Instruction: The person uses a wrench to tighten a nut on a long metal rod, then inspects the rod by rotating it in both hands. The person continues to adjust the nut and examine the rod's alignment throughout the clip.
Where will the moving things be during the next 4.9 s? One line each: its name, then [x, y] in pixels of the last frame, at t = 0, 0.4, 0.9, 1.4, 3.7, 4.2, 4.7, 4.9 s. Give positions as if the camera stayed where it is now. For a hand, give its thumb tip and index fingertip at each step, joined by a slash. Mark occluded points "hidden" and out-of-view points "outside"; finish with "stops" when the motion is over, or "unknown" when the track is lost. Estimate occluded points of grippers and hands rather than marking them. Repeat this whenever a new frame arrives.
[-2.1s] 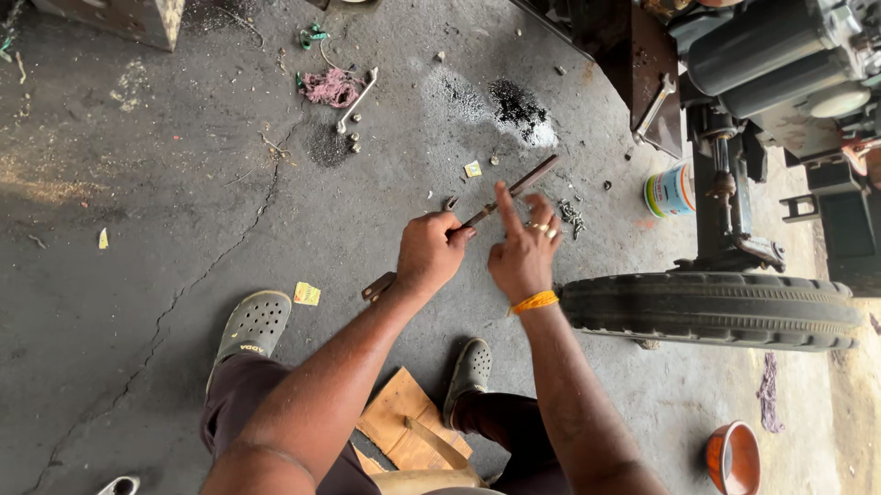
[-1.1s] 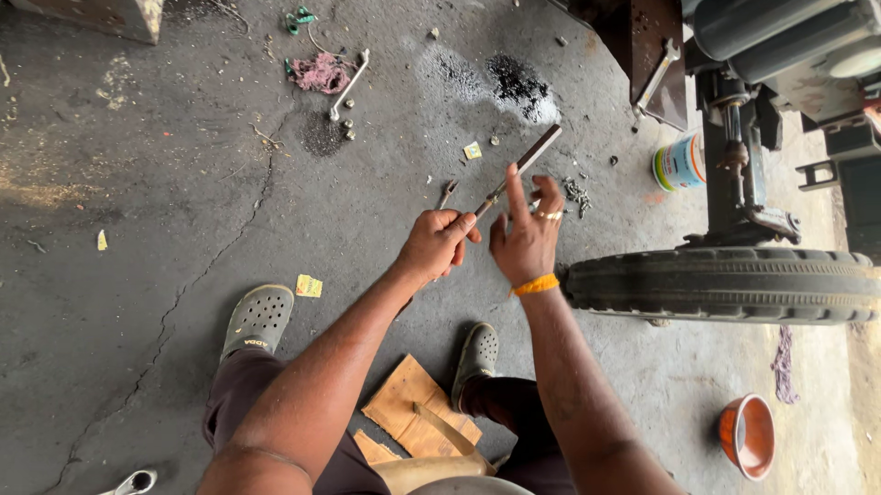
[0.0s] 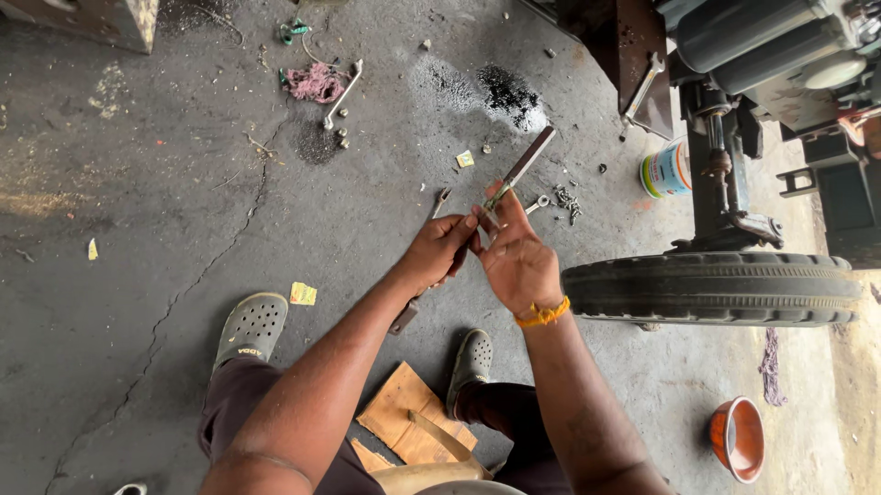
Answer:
linkage rod with long brown hex sleeve: [482, 214] [479, 211] [468, 214] [471, 219] [471, 198] stops
left hand: [472, 216]/[474, 247] [473, 219]/[473, 246] [462, 215]/[465, 239] [460, 223]/[464, 243] [461, 199]/[465, 226] stops
right hand: [507, 253]/[495, 187] [504, 245]/[491, 185] [490, 262]/[476, 217] [550, 247]/[571, 201] outside unknown

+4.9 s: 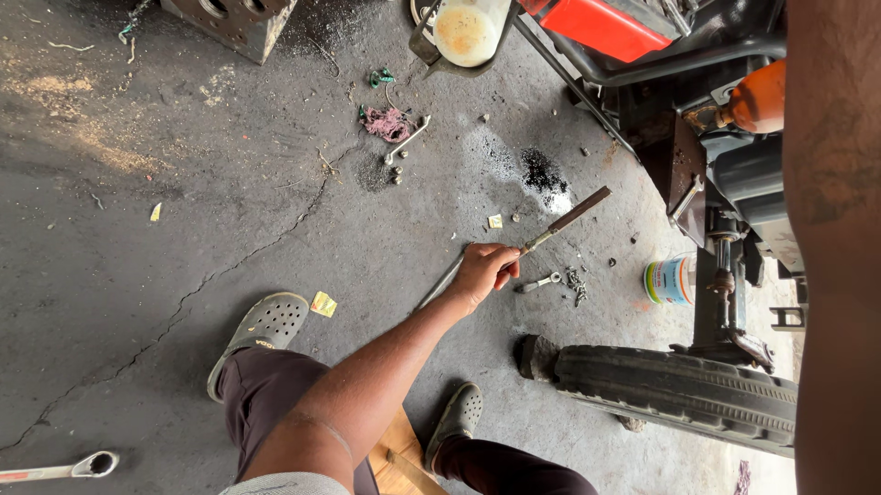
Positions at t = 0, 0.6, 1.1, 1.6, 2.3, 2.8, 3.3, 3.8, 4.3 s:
linkage rod with long brown hex sleeve: [523, 250] [526, 243] [525, 252] [515, 243] [519, 251] [488, 246] [450, 243] [457, 267] [441, 289]
left hand: [517, 250]/[514, 274] [514, 245]/[512, 271] [514, 252]/[510, 278] [512, 247]/[508, 269] [511, 251]/[508, 272] [481, 247]/[481, 269] [447, 241]/[449, 268] [455, 263]/[460, 291] [437, 287]/[443, 317]
right hand: [652, 30]/[644, 18] [644, 192]/[625, 170] [635, 231]/[622, 197] [636, 245]/[627, 221] [615, 251]/[623, 183] [569, 302]/[587, 262] [443, 336]/[449, 329] [425, 310]/[435, 301] [410, 316]/[416, 312]

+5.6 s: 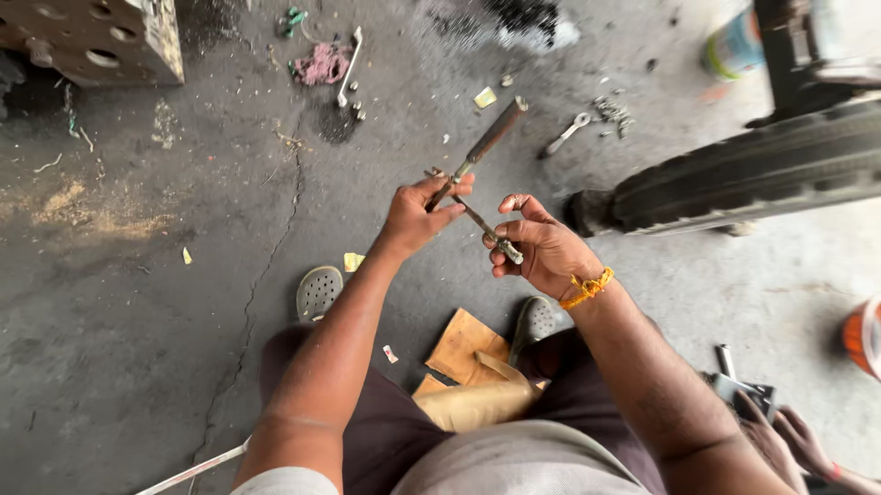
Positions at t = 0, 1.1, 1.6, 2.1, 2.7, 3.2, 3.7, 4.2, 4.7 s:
linkage rod with long brown hex sleeve: [449, 186] [461, 215] [468, 214] [464, 213] [457, 214] [454, 210] [454, 208] [455, 204] [463, 214]
thin threaded steel rod with forked end: [475, 217] [498, 224] [496, 219] [502, 211] [506, 209] [505, 205] [505, 203] [504, 207] [507, 218]
left hand: [463, 210]/[467, 188] [482, 234]/[491, 233] [484, 230]/[484, 238] [485, 228]/[479, 236] [484, 229]/[480, 239] [482, 226]/[476, 235] [481, 227]/[478, 235] [482, 225]/[482, 235] [485, 230]/[492, 242]
right hand: [508, 225]/[508, 210] [533, 221]/[531, 160] [528, 249]/[535, 144] [492, 278]/[496, 182] [550, 220]/[536, 171] [547, 193]/[538, 130] [551, 191]/[536, 120] [549, 214]/[533, 145] [572, 228]/[532, 164]

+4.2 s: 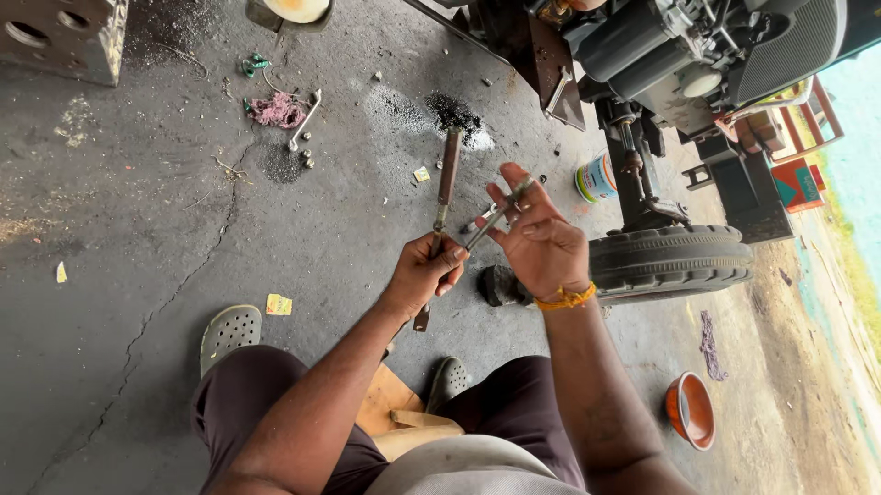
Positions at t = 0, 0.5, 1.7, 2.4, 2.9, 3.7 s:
thin threaded steel rod with forked end: [467, 249] [469, 257] [466, 258] [460, 261] [468, 270] [468, 256]
left hand: [462, 251]/[460, 260] [463, 256]/[467, 268] [467, 252]/[467, 266] [460, 249]/[467, 268] [468, 259]/[471, 276] [467, 256]/[468, 266]
right hand: [531, 234]/[515, 182] [555, 239]/[521, 191] [506, 255]/[517, 208] [545, 241]/[536, 198] [621, 199]/[535, 207] [534, 250]/[537, 207]

